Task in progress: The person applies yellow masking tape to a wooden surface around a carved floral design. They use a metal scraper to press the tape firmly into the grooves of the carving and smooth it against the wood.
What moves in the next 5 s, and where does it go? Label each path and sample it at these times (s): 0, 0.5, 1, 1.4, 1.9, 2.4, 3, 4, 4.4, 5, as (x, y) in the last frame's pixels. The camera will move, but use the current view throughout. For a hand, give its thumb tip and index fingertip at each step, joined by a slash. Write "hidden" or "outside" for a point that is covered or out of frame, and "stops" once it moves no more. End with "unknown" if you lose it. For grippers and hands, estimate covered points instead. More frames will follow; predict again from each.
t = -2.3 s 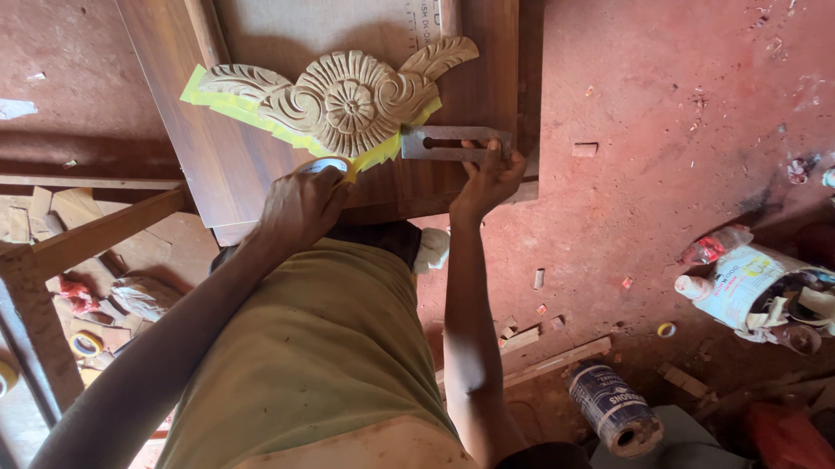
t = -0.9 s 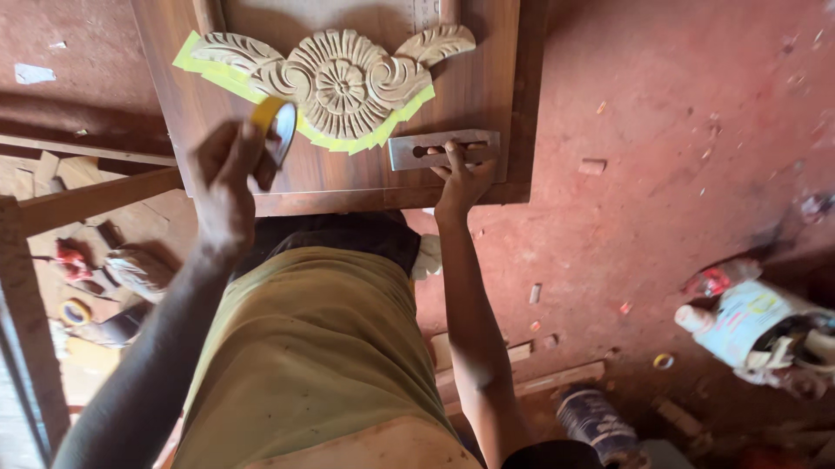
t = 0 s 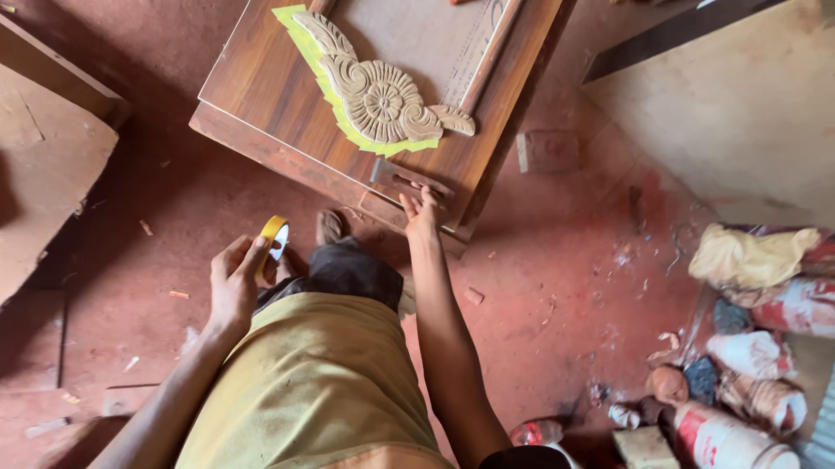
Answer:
yellow masking tape roll: (274, 242) (389, 235) (496, 233) (450, 216) (443, 194) (447, 189) (448, 189) (438, 196) stops
flat slotted metal scraper blade: (412, 184) (407, 166) (407, 166) (407, 166) (407, 166) (407, 166) (407, 166) (407, 166) (394, 178) (471, 116)
left hand: (263, 240)/(277, 252) (392, 261)/(393, 253) (519, 255)/(516, 253) (461, 215)/(459, 226) (447, 193)/(447, 205) (450, 187)/(450, 204) (451, 186)/(449, 202) (452, 192)/(446, 195) (465, 216)/(461, 209) (465, 214)/(461, 207)
right hand: (427, 186)/(426, 184) (444, 200)/(434, 209) (510, 177)/(503, 172) (460, 147)/(458, 148) (446, 134)/(462, 130) (449, 130)/(465, 129) (446, 131)/(461, 131) (451, 138)/(457, 136) (409, 190)/(405, 159) (484, 112)/(478, 101)

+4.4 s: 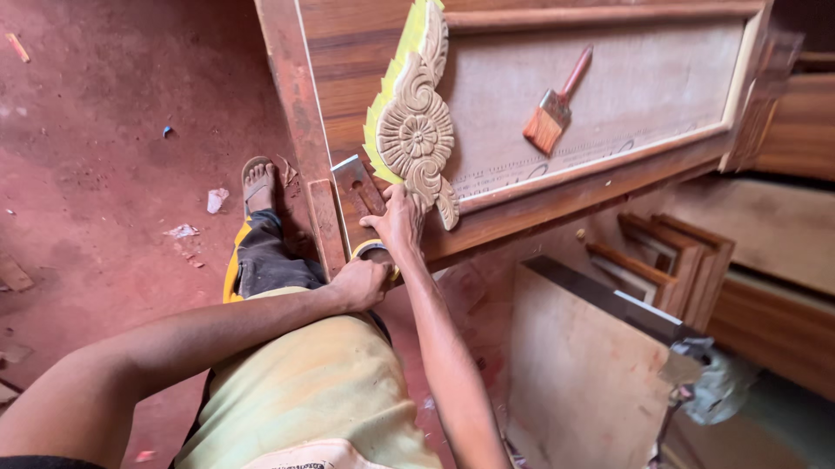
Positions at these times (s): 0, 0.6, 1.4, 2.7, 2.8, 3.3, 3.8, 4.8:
yellow masking tape roll: (374, 259) (377, 256) (390, 268) (452, 280) (459, 284) (458, 315) (470, 293) (471, 282)
flat slotted metal scraper blade: (361, 198) (469, 225) (459, 216) (382, 230) stops
left hand: (382, 287)/(384, 277) (384, 286)/(387, 278) (407, 276)/(394, 280) (450, 310)/(454, 297) (449, 311)/(456, 298) (445, 280)/(444, 277) (459, 267)/(454, 261) (452, 236)/(446, 234)
right hand: (364, 221)/(388, 197) (481, 235)/(485, 223) (473, 211)/(476, 206) (465, 287)/(453, 279) (462, 294)/(457, 292) (461, 332)/(467, 324) (476, 313)/(475, 307) (479, 288)/(471, 284)

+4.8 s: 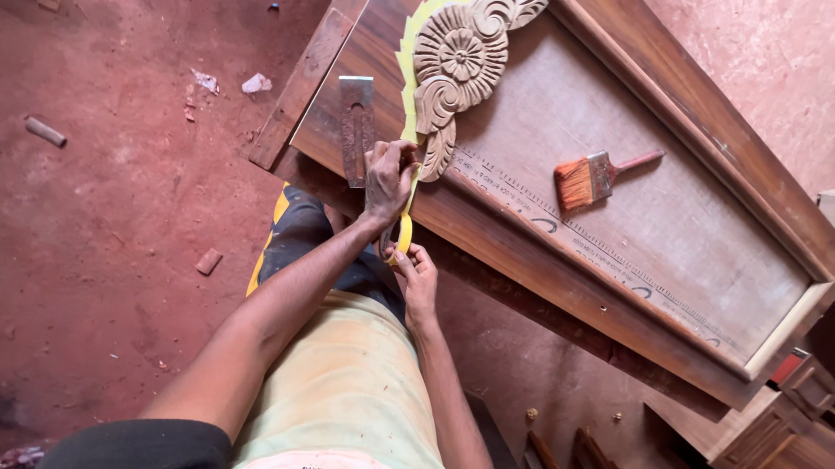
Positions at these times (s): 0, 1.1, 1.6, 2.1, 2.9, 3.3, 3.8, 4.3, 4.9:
yellow masking tape roll: (397, 241) (387, 246) (387, 240) (385, 239) (447, 226) (496, 248) (427, 239) (407, 245) (426, 242)
flat slotted metal scraper blade: (357, 129) (357, 129) (357, 129) (393, 131) (419, 153) (339, 131) stops
left hand: (417, 163)/(413, 146) (419, 176)/(406, 142) (352, 168)/(385, 152) (405, 149)/(412, 140) (428, 160)/(420, 155) (349, 125)/(326, 101) (396, 159)/(398, 162) (409, 160)/(408, 160) (421, 140)/(415, 145)
right hand: (399, 252)/(395, 245) (381, 251)/(382, 247) (380, 250)/(381, 246) (378, 248)/(380, 245) (471, 238)/(463, 234) (502, 260)/(495, 254) (428, 253)/(425, 244) (414, 249)/(406, 249) (426, 252)/(423, 246)

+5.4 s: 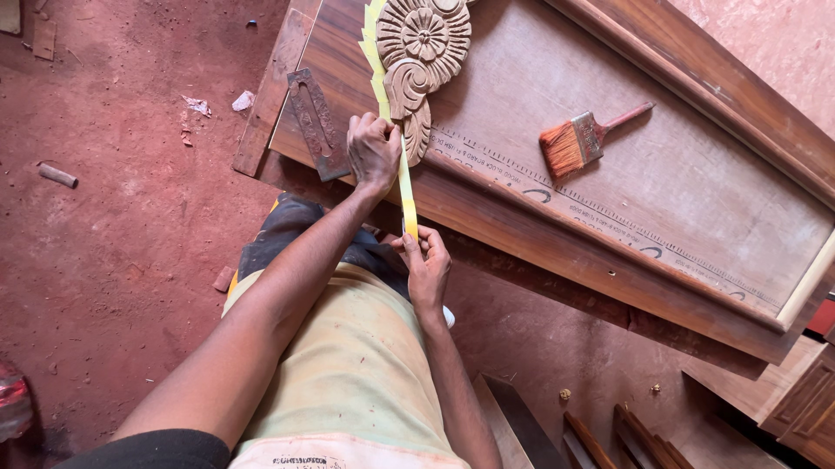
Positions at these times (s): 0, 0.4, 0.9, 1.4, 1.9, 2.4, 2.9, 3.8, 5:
yellow masking tape roll: (410, 232) (414, 223) (419, 220) (417, 224) (416, 223) (415, 227) (400, 228) (392, 242) (380, 250)
left hand: (394, 126)/(390, 134) (395, 126)/(390, 135) (396, 125)/(390, 129) (399, 124)/(393, 129) (400, 126)/(392, 131) (394, 126)/(383, 131) (403, 136)/(384, 134) (398, 142)/(386, 133) (390, 126)/(379, 128)
right hand: (408, 234)/(406, 229) (411, 232)/(413, 227) (411, 231)/(416, 226) (408, 235)/(415, 229) (407, 234)/(415, 229) (406, 236)/(412, 232) (396, 237)/(398, 235) (390, 239)/(387, 239) (382, 245)/(375, 248)

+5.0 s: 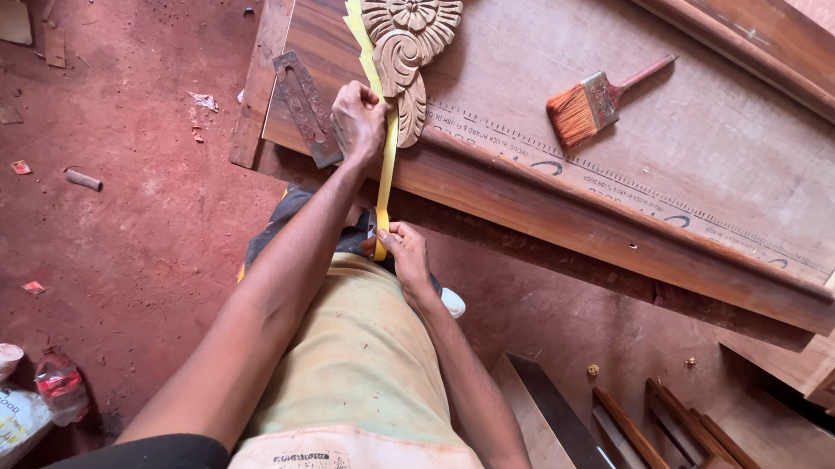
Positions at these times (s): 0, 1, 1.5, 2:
flat slotted metal scraper blade: (308, 109) (241, 107) (372, 91) (377, 98)
left hand: (384, 104)/(372, 107) (251, 115)/(231, 113) (372, 103)/(364, 88) (378, 109)/(368, 99)

